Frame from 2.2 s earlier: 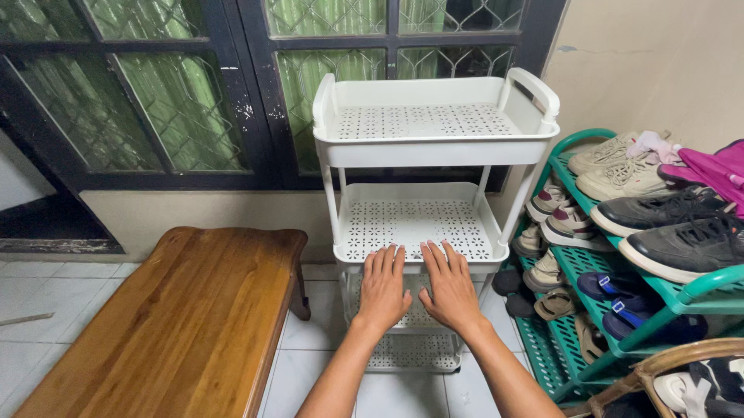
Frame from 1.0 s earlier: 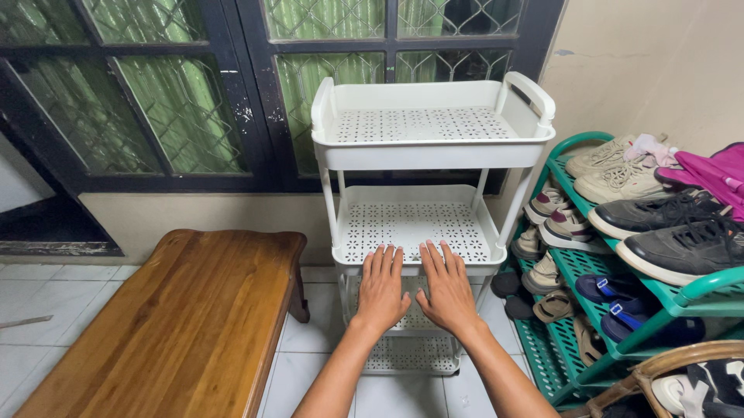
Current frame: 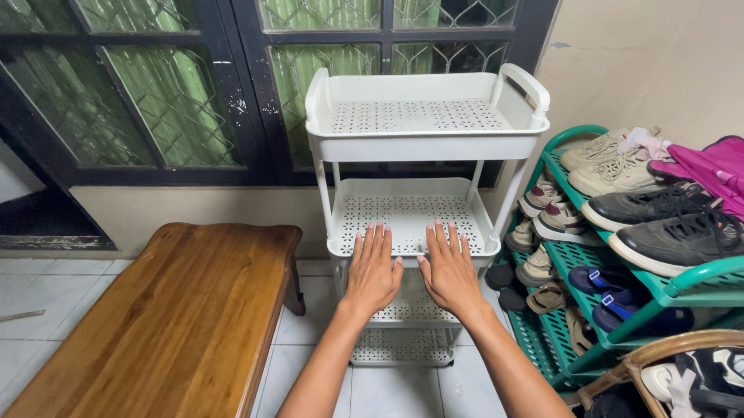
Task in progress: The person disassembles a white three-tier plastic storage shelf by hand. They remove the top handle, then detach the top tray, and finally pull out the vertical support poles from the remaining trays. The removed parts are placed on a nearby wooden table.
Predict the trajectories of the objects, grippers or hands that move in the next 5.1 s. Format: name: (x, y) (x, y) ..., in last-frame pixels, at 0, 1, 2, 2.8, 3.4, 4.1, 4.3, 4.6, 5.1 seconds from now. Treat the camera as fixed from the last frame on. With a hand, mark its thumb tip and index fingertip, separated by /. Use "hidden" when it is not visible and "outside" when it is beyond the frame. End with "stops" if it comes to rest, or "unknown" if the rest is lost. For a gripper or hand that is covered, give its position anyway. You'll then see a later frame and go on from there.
white plastic handle: (316, 87) (316, 87) (313, 87) (328, 68) (334, 71) (358, 63) (379, 58) (405, 54) (406, 53)
left hand: (399, 259)/(385, 229) (398, 258)/(387, 231) (337, 241)/(325, 229) (339, 222)/(322, 212) (490, 282)/(478, 247) (466, 281)/(453, 267) (428, 280)/(418, 267) (384, 264)/(378, 256) (380, 262)/(379, 256)
right hand: (420, 259)/(431, 228) (428, 255)/(434, 236) (482, 235)/(488, 225) (490, 253)/(487, 242) (485, 215)/(499, 195) (490, 233)/(504, 223) (484, 245)/(496, 237) (454, 261)/(467, 254) (452, 264)/(461, 254)

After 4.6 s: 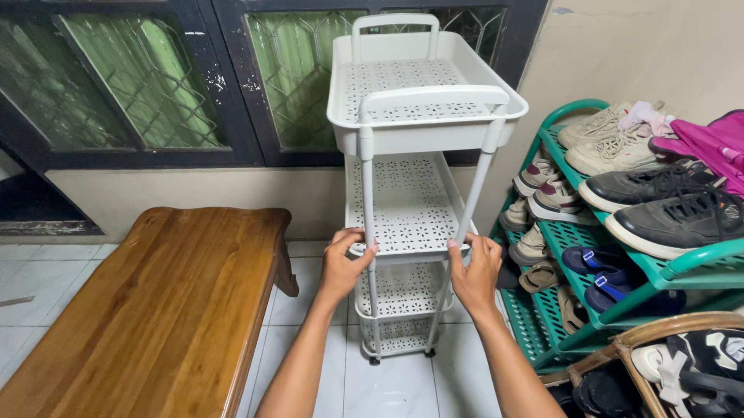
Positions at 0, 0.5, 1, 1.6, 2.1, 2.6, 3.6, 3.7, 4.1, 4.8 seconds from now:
white plastic handle: (395, 19) (396, 18) (397, 20) (399, 21) (410, 19) (465, 24) (494, 27) (512, 34) (529, 49) (524, 48)
left hand: (376, 250)/(370, 241) (373, 249)/(372, 241) (370, 248)/(366, 237) (366, 252)/(358, 240) (354, 245)/(348, 233) (325, 218)/(318, 206) (386, 270)/(358, 238) (366, 263)/(339, 230) (335, 244)/(313, 212) (357, 231)/(300, 204)
right hand: (450, 245)/(463, 237) (447, 248)/(457, 237) (451, 249)/(460, 236) (453, 250)/(451, 243) (440, 252)/(443, 243) (395, 280)/(399, 253) (441, 238)/(446, 222) (431, 245)/(436, 228) (401, 261)/(406, 234) (477, 211)/(503, 189)

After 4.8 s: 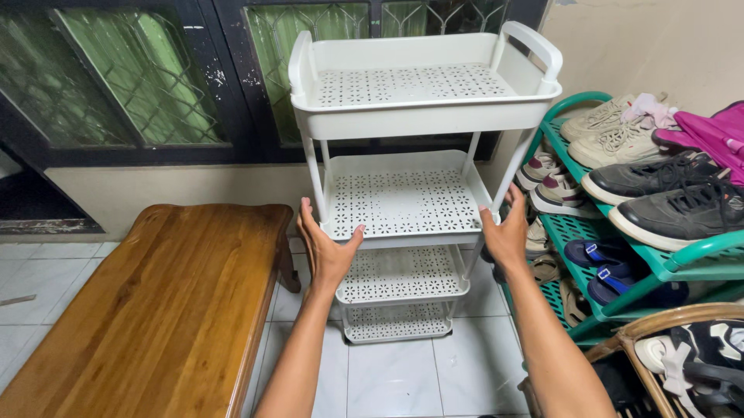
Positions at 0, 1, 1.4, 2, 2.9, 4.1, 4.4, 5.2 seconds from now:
white plastic handle: (534, 41) (544, 39) (545, 39) (548, 46) (563, 64) (508, 89) (472, 86) (448, 88)
left hand: (361, 228)/(304, 201) (354, 229)/(325, 210) (354, 229)/(324, 211) (346, 219)/(312, 200) (424, 269)/(413, 238) (378, 244)/(363, 214) (357, 229)/(349, 202) (386, 246)/(376, 242)
right hand: (483, 208)/(509, 185) (493, 218)/(496, 202) (493, 218)/(496, 203) (498, 215)/(494, 210) (508, 196)/(522, 178) (475, 224)/(494, 208) (471, 233)/(481, 219) (462, 238)/(469, 227)

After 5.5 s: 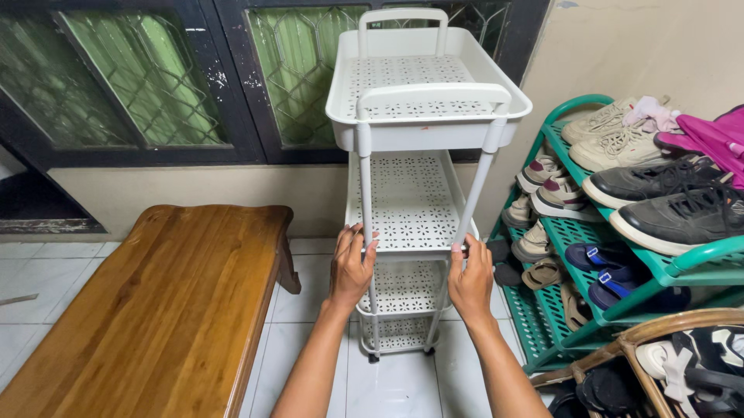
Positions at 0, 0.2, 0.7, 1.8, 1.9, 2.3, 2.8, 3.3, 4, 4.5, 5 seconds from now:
left hand: (375, 244)/(372, 234) (368, 240)/(367, 230) (369, 241)/(367, 231) (369, 243)/(368, 234) (372, 243)/(369, 235) (325, 162)/(311, 141) (363, 112)/(361, 103) stops
right hand: (454, 247)/(462, 235) (450, 249)/(459, 237) (450, 249)/(459, 237) (451, 251)/(459, 239) (451, 250)/(460, 238) (503, 183)/(516, 168) (497, 107)/(503, 92) (499, 107)/(505, 96) (467, 108)/(486, 79) (376, 108)/(381, 81) (376, 103)/(383, 81)

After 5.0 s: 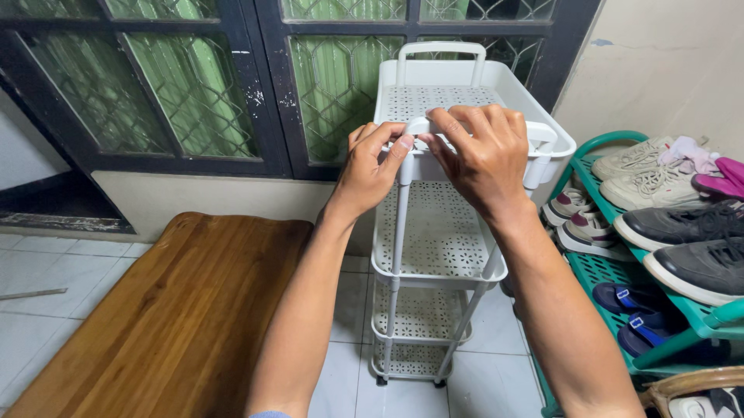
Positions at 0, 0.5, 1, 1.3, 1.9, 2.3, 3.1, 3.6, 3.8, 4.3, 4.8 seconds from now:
white plastic tiered shelf cart: (438, 225) (438, 228) (437, 229) (450, 226) (463, 226) (459, 224) (459, 226) (456, 226) (457, 226) (452, 224) (448, 225)
left hand: (410, 141)/(410, 133) (410, 143)/(413, 131) (416, 148)/(408, 129) (474, 150)/(455, 101) (527, 140)/(522, 113) (527, 138)/(520, 114) (528, 136)/(519, 112) (527, 134)/(520, 110) (527, 134)/(521, 103) (410, 136)/(405, 126) (412, 131)/(413, 122)
right hand: (424, 134)/(433, 114) (425, 135)/(434, 114) (532, 142)/(558, 121) (542, 148)/(550, 142) (538, 142)/(550, 155) (536, 139)/(550, 159) (543, 133)/(545, 156) (538, 134)/(549, 159) (538, 134)/(548, 161) (539, 134)/(550, 157) (541, 135)/(549, 145)

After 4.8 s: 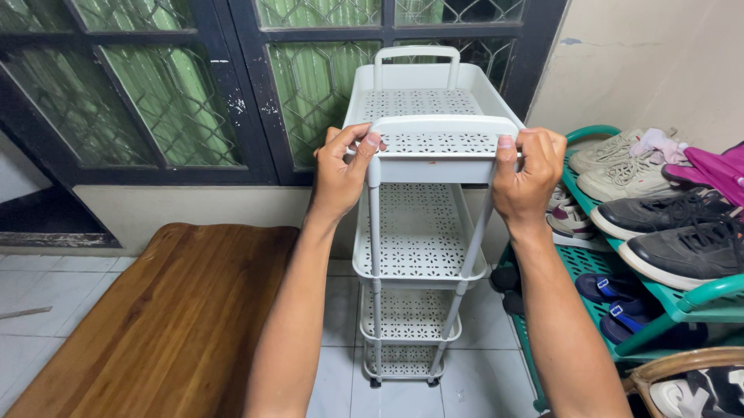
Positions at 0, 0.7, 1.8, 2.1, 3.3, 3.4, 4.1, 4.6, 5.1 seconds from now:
white plastic handle: (443, 123) (448, 126) (448, 144) (395, 165) outside outside outside outside outside
left hand: (379, 136)/(381, 127) (382, 142)/(380, 126) (374, 139)/(368, 117) (312, 168)/(304, 132) outside outside outside outside outside
right hand: (504, 136)/(513, 145) (506, 138)/(514, 127) (523, 144)/(547, 107) (469, 159)/(477, 129) (7, 366)/outside outside outside outside outside

